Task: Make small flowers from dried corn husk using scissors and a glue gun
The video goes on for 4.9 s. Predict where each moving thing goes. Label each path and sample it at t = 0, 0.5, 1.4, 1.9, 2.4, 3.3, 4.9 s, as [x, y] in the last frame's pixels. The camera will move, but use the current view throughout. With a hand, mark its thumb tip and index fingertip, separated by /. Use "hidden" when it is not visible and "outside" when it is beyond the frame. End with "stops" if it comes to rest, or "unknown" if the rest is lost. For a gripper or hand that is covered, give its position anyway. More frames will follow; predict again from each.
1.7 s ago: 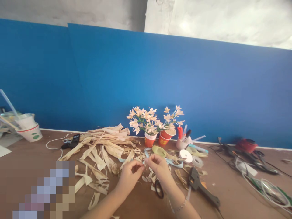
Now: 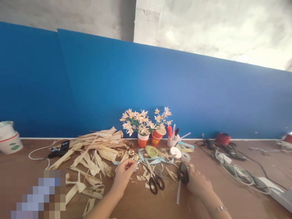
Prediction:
black hot glue gun: [185, 175] [174, 161] [145, 171] [146, 171] [146, 171] [147, 171] [156, 169]
left hand: [137, 163]/[136, 167] [134, 162]/[134, 165] [130, 163]/[132, 166] stops
right hand: [194, 181]/[190, 172] [166, 163]/[166, 162] [141, 175]/[141, 177] [142, 174]/[143, 178] [141, 174]/[143, 178] [141, 174]/[143, 179] [154, 168]/[154, 168]

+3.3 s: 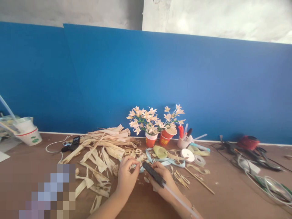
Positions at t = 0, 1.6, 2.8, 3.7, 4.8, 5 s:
black hot glue gun: [155, 175] [165, 174] [200, 184] stops
small corn husk petal: hidden hidden [152, 164] [145, 162] stops
right hand: [148, 176]/[150, 181] [163, 171]/[163, 172] [155, 167]/[153, 168] [149, 165]/[148, 166] stops

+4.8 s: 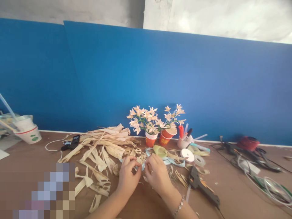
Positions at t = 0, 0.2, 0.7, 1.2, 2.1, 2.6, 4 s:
small unfinished corn husk flower: [142, 163] [142, 163] [141, 161] [144, 161] [145, 165] [146, 165] [147, 169]
left hand: [138, 166]/[141, 169] [138, 166]/[141, 169] [138, 162]/[139, 164] [143, 164]/[142, 168] [143, 166]/[145, 168] [145, 169]/[146, 173] [148, 173]/[147, 172]
right hand: [150, 165]/[146, 167] [149, 165]/[146, 167] [151, 161]/[146, 154] [148, 158]/[147, 158] [147, 161]/[145, 164] [149, 160]/[148, 166] [148, 161]/[150, 168]

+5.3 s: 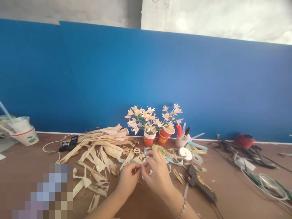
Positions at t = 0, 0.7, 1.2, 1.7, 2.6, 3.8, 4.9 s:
black hot glue gun: [197, 182] [197, 182] [197, 182] [197, 182] hidden [150, 173] [150, 173]
left hand: [142, 168]/[144, 172] [141, 164]/[140, 169] [143, 166]/[141, 172] [145, 168]/[144, 172] [142, 163]/[142, 168] [138, 162]/[139, 167] [139, 162]/[139, 166]
right hand: [146, 165]/[145, 167] [145, 159]/[145, 163] [144, 159]/[145, 164] [145, 159]/[145, 161] unknown

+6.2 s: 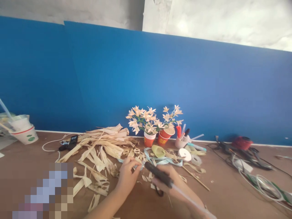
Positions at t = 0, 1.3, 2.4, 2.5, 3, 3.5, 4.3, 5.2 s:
black hot glue gun: [160, 175] [197, 184] stops
small corn husk petal: [145, 178] [143, 176] [143, 162] [143, 163] [143, 163] [143, 163] hidden hidden
left hand: [140, 165]/[142, 168] [137, 161]/[138, 165] [138, 166]/[140, 169] [138, 166]/[140, 169] [139, 167]/[141, 170] [141, 166]/[142, 169] [141, 164]/[142, 168] [144, 165]/[140, 160]
right hand: [157, 177]/[159, 179] [147, 176]/[142, 177] [146, 163]/[144, 165] [146, 163]/[144, 165] [147, 163]/[144, 165] [147, 163]/[144, 165] [149, 162]/[144, 159] [146, 160]/[149, 167]

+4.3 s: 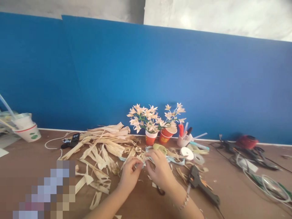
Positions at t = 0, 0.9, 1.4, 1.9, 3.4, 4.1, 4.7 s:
small corn husk petal: hidden hidden hidden hidden [150, 177] [150, 174] [145, 161]
left hand: [142, 163]/[143, 166] [145, 163]/[141, 158] [147, 164]/[143, 165] [144, 164]/[143, 167] [142, 161]/[141, 164] [143, 161]/[142, 164] [144, 162]/[142, 166]
right hand: [150, 161]/[145, 157] [147, 159]/[150, 165] [147, 159]/[149, 165] [150, 162]/[149, 159] [155, 170]/[151, 172] [154, 174]/[149, 174] [148, 161]/[147, 163]

